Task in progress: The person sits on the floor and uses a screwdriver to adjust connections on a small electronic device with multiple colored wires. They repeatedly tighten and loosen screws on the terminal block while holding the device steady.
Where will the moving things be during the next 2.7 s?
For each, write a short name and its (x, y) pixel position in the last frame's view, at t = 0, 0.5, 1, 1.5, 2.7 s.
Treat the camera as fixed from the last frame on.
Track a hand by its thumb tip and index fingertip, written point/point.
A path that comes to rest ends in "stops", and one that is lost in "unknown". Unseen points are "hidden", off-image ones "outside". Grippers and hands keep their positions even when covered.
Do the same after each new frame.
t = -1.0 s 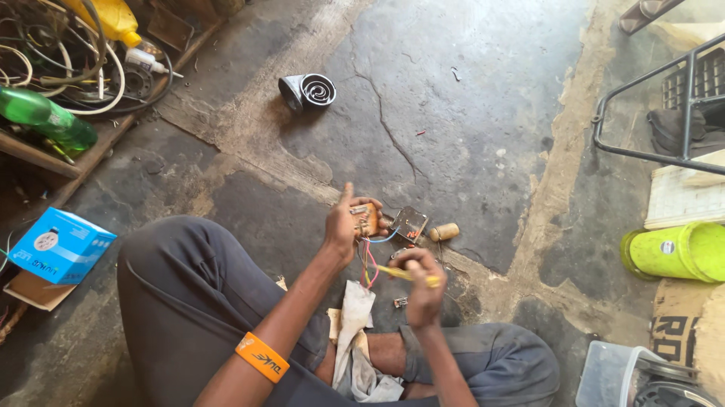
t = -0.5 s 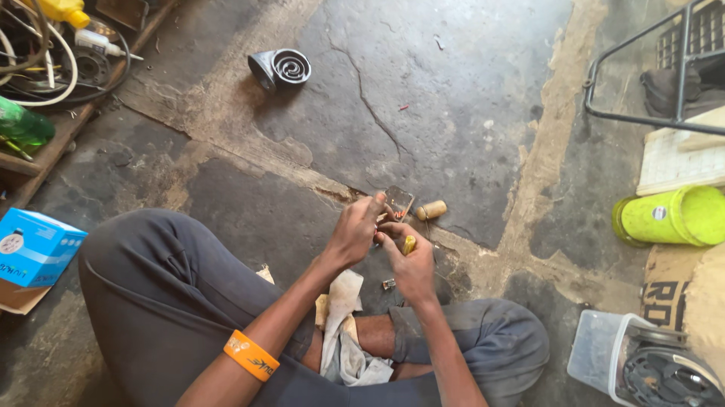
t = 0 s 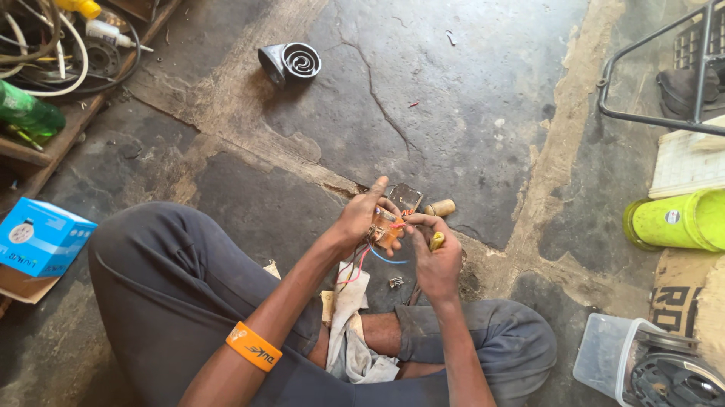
yellow screwdriver: (436, 241) (413, 243) (423, 243) (430, 243) (459, 238)
left hand: (378, 178)/(397, 217) (402, 197)/(400, 229) (401, 213)/(405, 225) (396, 211)/(406, 225) (381, 183)/(395, 204)
right hand: (410, 229)/(410, 219) (397, 237)/(395, 232) (402, 234)/(397, 251) (412, 232)/(410, 249) (485, 216)/(444, 223)

